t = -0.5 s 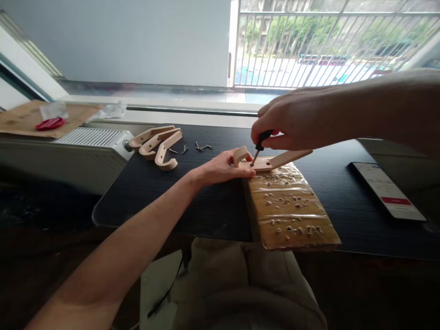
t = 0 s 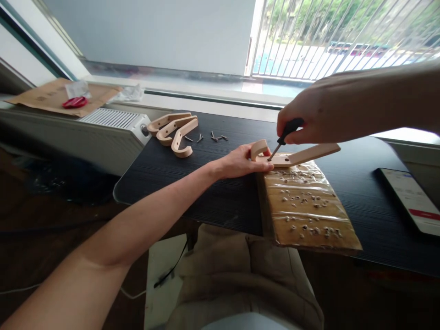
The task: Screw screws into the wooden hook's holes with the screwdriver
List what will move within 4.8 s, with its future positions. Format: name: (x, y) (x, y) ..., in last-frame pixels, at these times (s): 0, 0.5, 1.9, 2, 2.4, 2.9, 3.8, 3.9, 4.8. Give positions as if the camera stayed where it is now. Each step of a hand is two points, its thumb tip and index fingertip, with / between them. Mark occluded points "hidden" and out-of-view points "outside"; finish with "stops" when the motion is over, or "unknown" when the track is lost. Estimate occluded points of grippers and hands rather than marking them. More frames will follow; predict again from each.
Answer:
black-handled screwdriver: (286, 137) (288, 137) (287, 140) (291, 135) (297, 132) (291, 130) (302, 118) (306, 108) (301, 122)

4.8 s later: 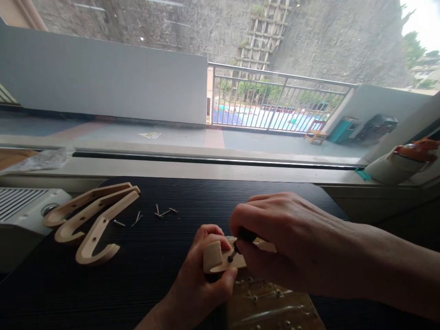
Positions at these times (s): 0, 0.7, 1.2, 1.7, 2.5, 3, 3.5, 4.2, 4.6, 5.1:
black-handled screwdriver: (241, 243) (234, 243) (230, 255) (236, 250) (234, 251) (239, 246) (229, 256) (231, 260) (238, 247) (230, 266)
right hand: (250, 244)/(258, 250) (229, 225)/(247, 231) (236, 242)/(252, 256) (259, 259)/(259, 268) (249, 256)/(247, 261) (251, 248)/(257, 250) (251, 256)/(251, 267) (255, 263)/(255, 276) (242, 241)/(253, 241) (254, 267)/(256, 289)

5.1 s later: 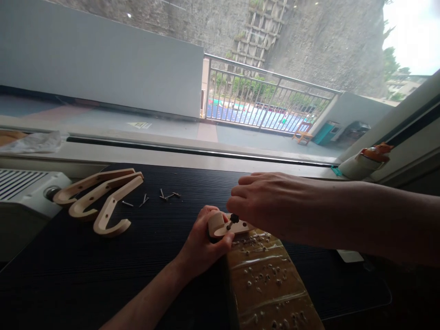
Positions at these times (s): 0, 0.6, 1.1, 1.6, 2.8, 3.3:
black-handled screwdriver: (235, 218) (263, 182) (282, 205) hidden (274, 199) (276, 203)
left hand: (229, 232)/(228, 223) (232, 239)/(228, 212) (236, 249)/(228, 214) (235, 249)/(227, 212) (184, 194)/(185, 197) (270, 198)/(274, 193)
right hand: (251, 218)/(253, 229) (269, 193)/(273, 200) (274, 214)/(270, 206) unknown

